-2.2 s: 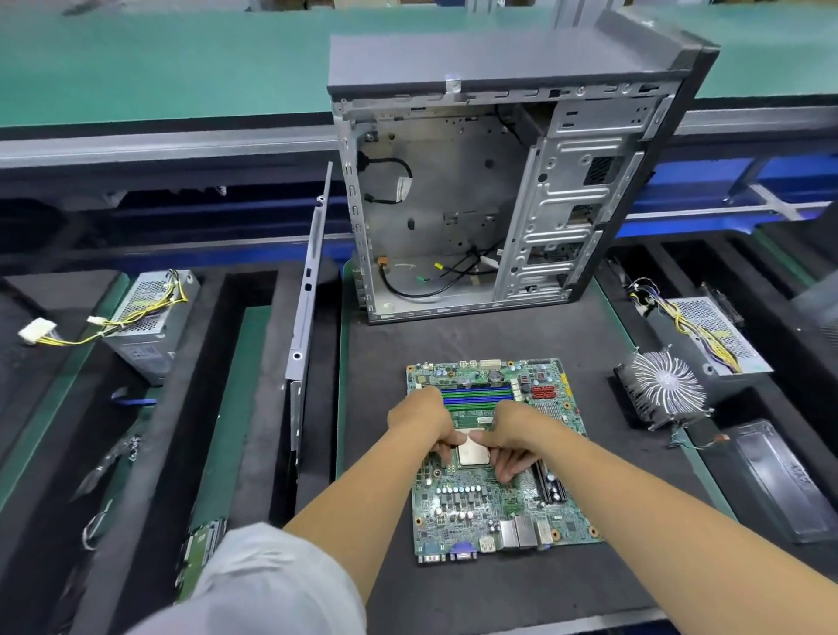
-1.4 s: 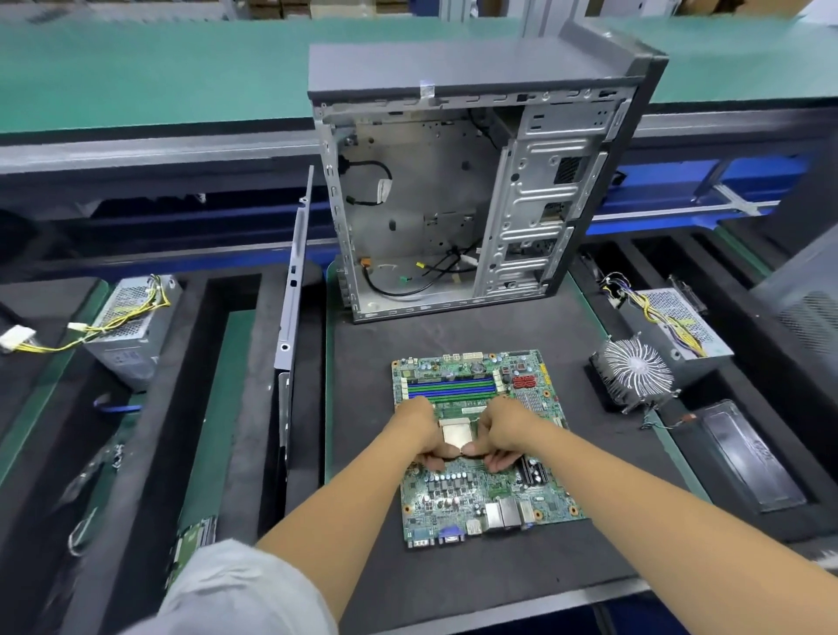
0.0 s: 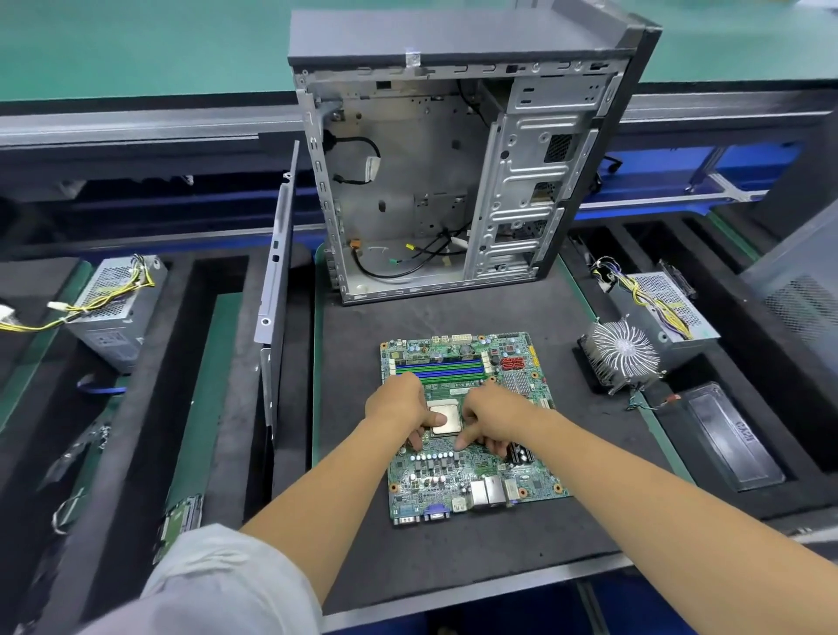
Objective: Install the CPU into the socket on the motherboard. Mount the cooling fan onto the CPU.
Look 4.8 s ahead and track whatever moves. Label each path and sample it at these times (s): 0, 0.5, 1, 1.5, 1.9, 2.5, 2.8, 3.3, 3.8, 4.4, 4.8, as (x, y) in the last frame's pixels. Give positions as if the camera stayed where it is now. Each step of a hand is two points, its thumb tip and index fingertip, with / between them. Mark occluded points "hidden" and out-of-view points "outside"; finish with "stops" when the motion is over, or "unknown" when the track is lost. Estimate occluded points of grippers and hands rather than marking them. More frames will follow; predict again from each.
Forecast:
black cooling fan with finned heatsink: (619, 355) (619, 355) (602, 358) (484, 365) (471, 396) (439, 351) (448, 381) (456, 405) (464, 407) (472, 404) (476, 401)
left hand: (445, 419)/(425, 422) (449, 382)/(439, 404) (441, 357)/(436, 381) (458, 348)/(450, 337) (437, 372)/(431, 364) (444, 360)/(433, 341) (451, 424)/(449, 339) (382, 394)/(402, 379) (393, 396)/(404, 383) (425, 395)/(419, 383) (427, 390)/(415, 386)
right hand: (457, 449)/(482, 434) (563, 391)/(555, 342) (623, 394)/(593, 305) (506, 408)/(463, 309) (432, 386)/(479, 365) (440, 389)/(468, 302) (459, 413)/(437, 335) (453, 435)/(435, 370) (451, 435)/(432, 371) (447, 439)/(426, 355) (441, 447)/(421, 369)

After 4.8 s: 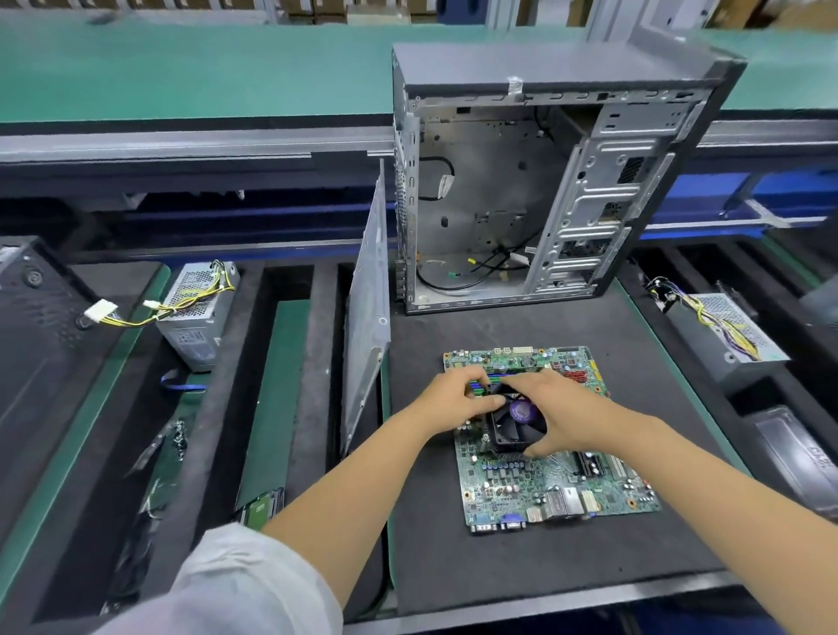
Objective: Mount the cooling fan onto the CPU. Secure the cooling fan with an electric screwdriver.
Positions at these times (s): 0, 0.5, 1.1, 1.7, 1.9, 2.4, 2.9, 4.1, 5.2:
black cooling fan with finned heatsink: (519, 418) (496, 437) stops
green motherboard: (546, 437) (545, 438) (542, 432) (541, 481) (531, 503) (496, 489) (502, 484) hidden hidden
left hand: (503, 397)/(489, 394) (464, 377)/(437, 390) (503, 385)/(439, 405) (489, 439)/(438, 453) (468, 462)/(416, 468) (425, 449)/(387, 469) (423, 446)/(390, 454) outside outside
right hand: (518, 454)/(494, 378) (523, 407)/(536, 346) (595, 391)/(619, 399) (591, 428)/(613, 428) (583, 449)/(608, 446) (547, 435)/(571, 466) (563, 438)/(572, 436) outside outside

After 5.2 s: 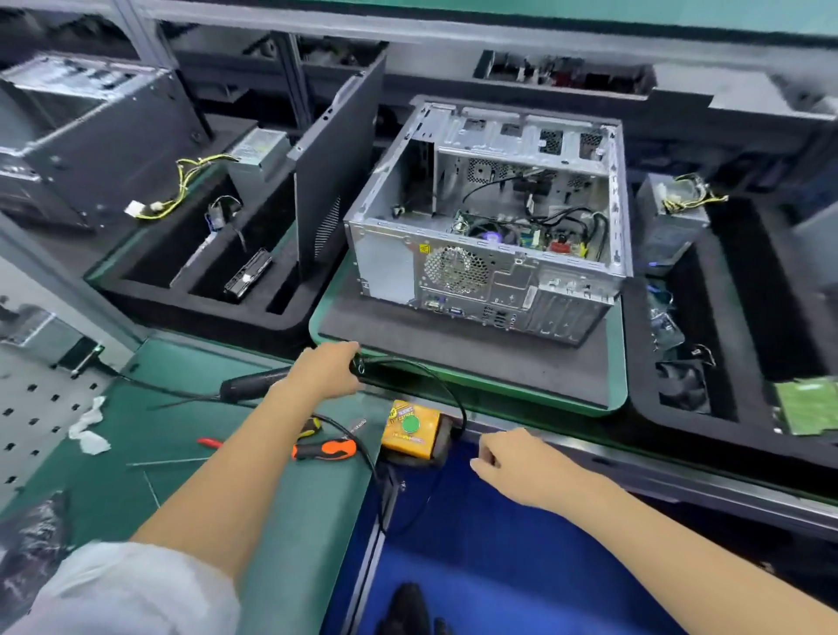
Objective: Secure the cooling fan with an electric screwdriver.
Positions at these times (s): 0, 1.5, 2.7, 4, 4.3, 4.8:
black corded electric screwdriver: (281, 380) outside outside outside outside outside
left hand: (349, 377)/(353, 361) outside outside outside outside outside
right hand: (471, 454)/(488, 467) outside outside outside outside outside

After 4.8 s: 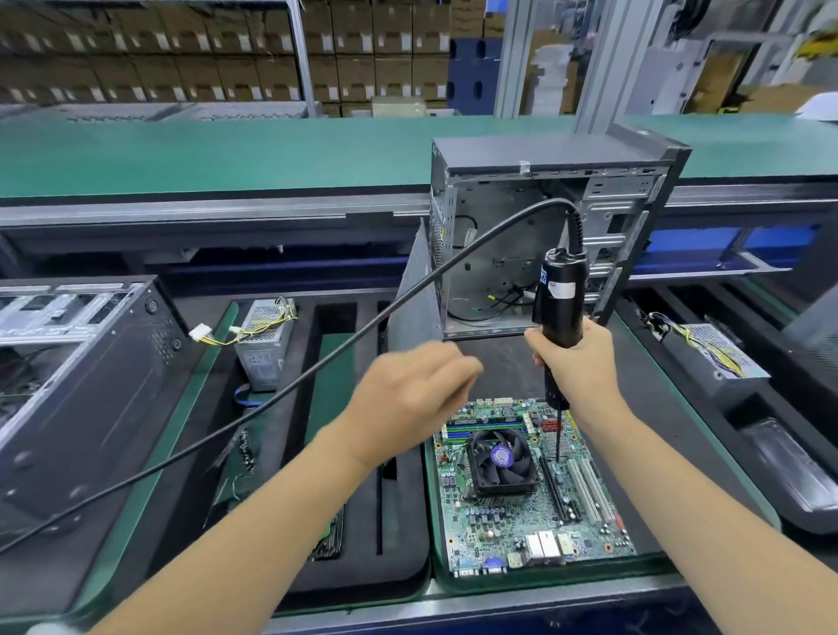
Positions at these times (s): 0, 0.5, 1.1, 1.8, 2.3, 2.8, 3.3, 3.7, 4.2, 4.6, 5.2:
black cooling fan with finned heatsink: (501, 462) (501, 462) (501, 462) (501, 462) (501, 462) (501, 462) (476, 466) (479, 469) (442, 470) (367, 477) (216, 494)
green motherboard: (528, 483) (528, 483) (528, 483) (524, 481) (516, 484) (496, 490) (501, 495) (498, 496) (461, 497) (388, 496) (253, 514)
black corded electric screwdriver: (562, 327) (555, 330) (516, 418) (513, 422) (503, 424) (480, 431) (503, 411) (531, 354) (494, 326) (388, 333) (216, 345)
left hand: (466, 364)/(470, 362) (501, 506)/(479, 412) (488, 510)/(457, 424) (447, 470)/(436, 479) (434, 471)/(427, 482) (403, 455)/(401, 460) (495, 505)/(476, 423) (494, 500)/(482, 426) (463, 507)/(449, 429) (382, 517)/(377, 431) (215, 452)/(220, 426)
right hand: (528, 334)/(539, 340) (529, 345)/(547, 354) (507, 454)/(504, 425) (505, 461)/(515, 440) (496, 463)/(502, 441) (473, 471)/(480, 448) (485, 447)/(488, 420) (497, 373)/(521, 374) (462, 347)/(483, 352) (350, 356)/(373, 363) (175, 365)/(205, 372)

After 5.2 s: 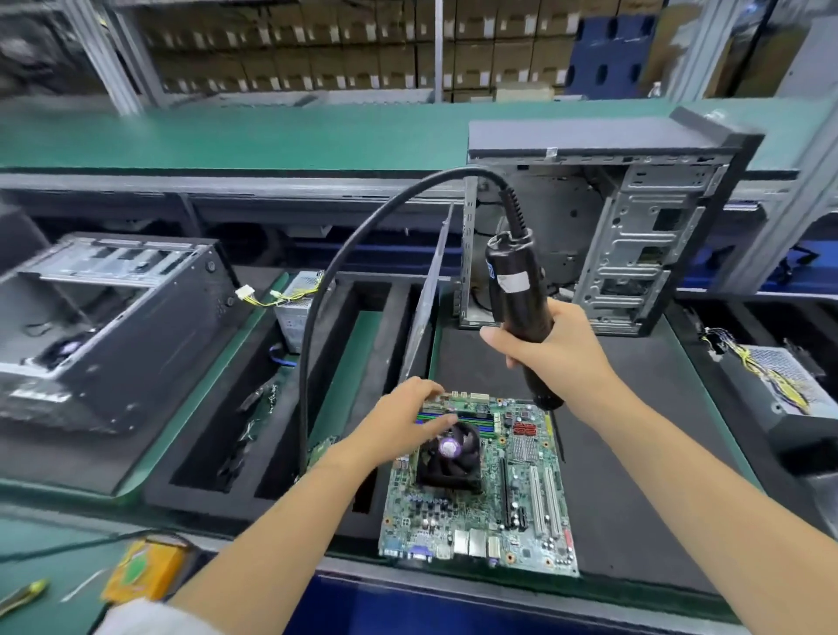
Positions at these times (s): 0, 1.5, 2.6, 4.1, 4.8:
black cooling fan with finned heatsink: (450, 454) (196, 418) (197, 421) (210, 421) (226, 423)
green motherboard: (478, 479) (206, 443) (203, 442) (214, 438) (244, 438)
black corded electric screwdriver: (525, 314) (219, 294) (109, 257) (180, 262) (221, 281)
left hand: (454, 415)/(446, 392) (204, 441)/(231, 383) (189, 449)/(228, 376) (204, 449)/(233, 400) (208, 386)/(196, 394)
right hand: (484, 328)/(508, 339) (191, 292)/(194, 285) (78, 250)/(87, 248) (152, 256)/(158, 255) (194, 275)/(202, 273)

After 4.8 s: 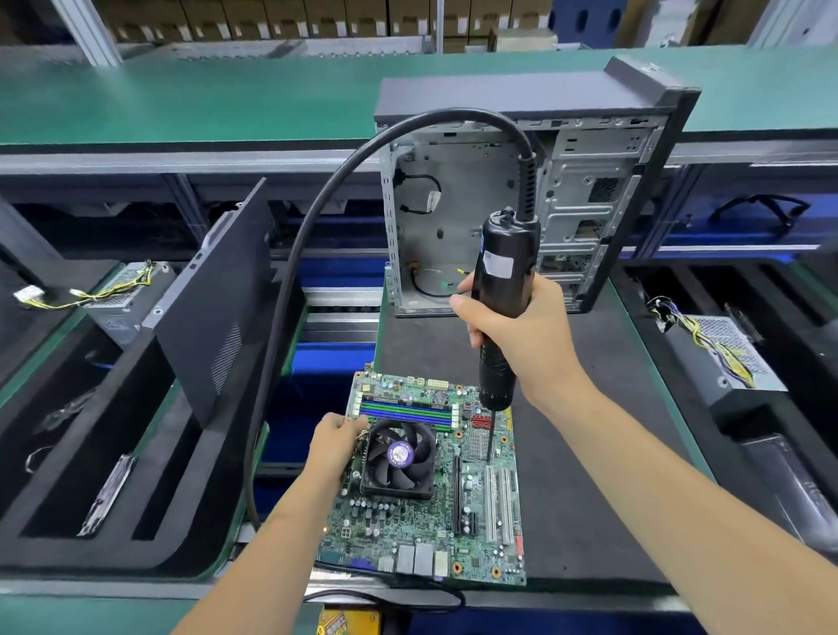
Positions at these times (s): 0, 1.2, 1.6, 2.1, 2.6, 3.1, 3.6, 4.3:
black cooling fan with finned heatsink: (399, 460) (485, 431) (486, 438) (488, 440) (488, 440) (488, 439) (488, 440) (499, 443)
green motherboard: (426, 474) (505, 454) (508, 460) stops
black corded electric screwdriver: (501, 306) (565, 283) (576, 287) (602, 271) (599, 279) (600, 276) (587, 275) (540, 276)
left hand: (365, 417)/(354, 429) (512, 473)/(503, 386) (508, 475)/(500, 399) (508, 476)/(495, 405) (506, 477)/(495, 402) (506, 477)/(494, 402) (506, 477)/(495, 405) (527, 470)/(492, 417)
right hand: (456, 299)/(465, 297) (520, 275)/(527, 272) (531, 276)/(538, 275) (551, 261)/(561, 260) (549, 266)/(558, 267) (549, 265)/(559, 266) (539, 267)/(548, 268) (497, 272)/(506, 274)

